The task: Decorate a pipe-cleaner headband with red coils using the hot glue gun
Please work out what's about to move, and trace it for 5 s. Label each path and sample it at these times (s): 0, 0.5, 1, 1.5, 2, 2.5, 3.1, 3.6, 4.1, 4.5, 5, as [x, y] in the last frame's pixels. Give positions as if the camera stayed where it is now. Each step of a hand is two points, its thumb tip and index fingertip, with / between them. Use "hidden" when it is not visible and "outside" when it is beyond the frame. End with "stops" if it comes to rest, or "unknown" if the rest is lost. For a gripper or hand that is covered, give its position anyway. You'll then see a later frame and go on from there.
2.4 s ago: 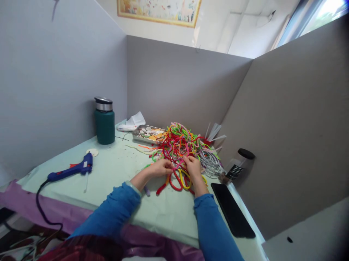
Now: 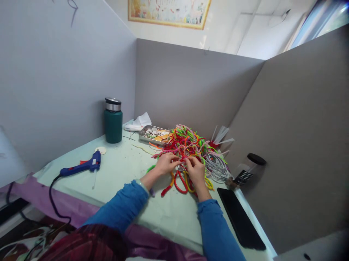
red pipe cleaner: [182, 159] [183, 158] [181, 154] [178, 152] [165, 153] [172, 158] [178, 157] [173, 152] [174, 151] [174, 148] [172, 148]
left hand: [181, 162]/[179, 159] [173, 157]/[173, 159] [171, 155]/[173, 155] [175, 151]/[174, 152] [165, 153]/[161, 154] [168, 159]/[169, 160] [169, 163]/[171, 166] [163, 154]/[165, 153] [162, 149]/[162, 147] [164, 149]/[165, 145] [160, 146]/[161, 145]
right hand: [187, 159]/[186, 160] [196, 157]/[193, 160] [196, 165]/[192, 156] [192, 162]/[199, 156] [172, 156]/[171, 155] [181, 158]/[182, 164] [187, 155]/[186, 159] [185, 154]/[183, 156] [188, 154]/[188, 158] [186, 154]/[185, 156] [182, 155]/[182, 155]

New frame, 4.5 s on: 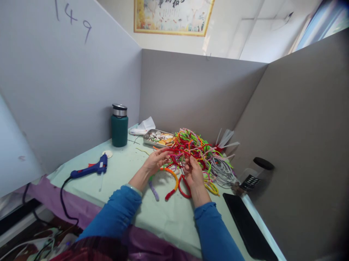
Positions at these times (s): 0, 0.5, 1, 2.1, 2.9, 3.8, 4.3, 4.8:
red pipe cleaner: [178, 152] [176, 152] [174, 159] [175, 161] [174, 164] [175, 164] stops
left hand: [168, 153]/[169, 149] [163, 149]/[165, 149] [174, 158]/[170, 162] [176, 161]/[174, 165] [173, 167]/[172, 170] [176, 168]/[172, 169] [176, 166]/[175, 168] [175, 165]/[174, 167]
right hand: [190, 157]/[189, 159] [186, 159]/[186, 159] [172, 165]/[172, 162] [176, 163]/[175, 164] [173, 167]/[173, 164] [176, 164]/[176, 167] [177, 163]/[177, 167] [177, 163]/[176, 164]

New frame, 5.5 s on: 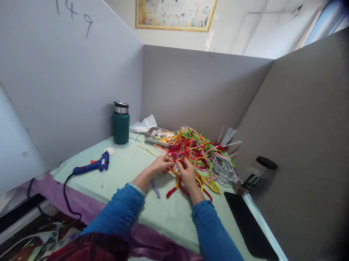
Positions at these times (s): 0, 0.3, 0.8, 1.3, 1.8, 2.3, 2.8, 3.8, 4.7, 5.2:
left hand: [177, 163]/[173, 166] [175, 163]/[172, 164] [174, 160]/[171, 163] [173, 164]/[174, 164] [176, 164]/[173, 165] [175, 158]/[173, 161] [172, 164]/[174, 165] [172, 159]/[174, 157] [176, 158]/[173, 161] [173, 160]/[175, 157]

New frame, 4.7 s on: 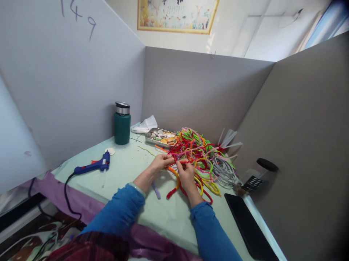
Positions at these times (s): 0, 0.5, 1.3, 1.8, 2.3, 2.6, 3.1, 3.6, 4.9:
left hand: [176, 159]/[173, 162] [173, 161]/[175, 158] [177, 159]/[173, 163] [175, 158]/[173, 161] [173, 165]/[175, 165] [174, 167]/[174, 169] [176, 159]/[173, 162] stops

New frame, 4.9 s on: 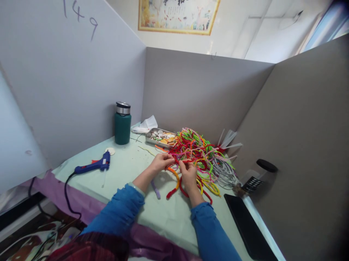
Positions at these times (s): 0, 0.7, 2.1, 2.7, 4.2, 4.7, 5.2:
left hand: [176, 160]/[174, 162] [174, 161]/[175, 159] [172, 155]/[170, 157] [170, 162]/[173, 160] [171, 155]/[171, 153] [170, 164]/[171, 164] [174, 163]/[172, 164]

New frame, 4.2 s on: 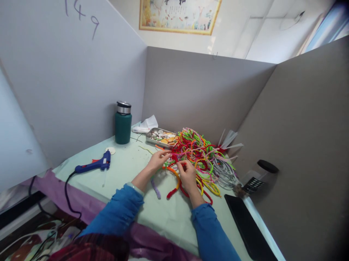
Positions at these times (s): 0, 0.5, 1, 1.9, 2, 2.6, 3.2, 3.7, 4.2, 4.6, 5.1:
left hand: [171, 155]/[172, 153] [170, 164]/[172, 164] [174, 163]/[172, 164] [171, 163]/[174, 161] [171, 163]/[173, 162] [175, 160]/[172, 162] [174, 158]/[174, 157] [172, 164]/[173, 164] [175, 162]/[173, 164] [175, 157]/[172, 160] [173, 164]/[176, 160]

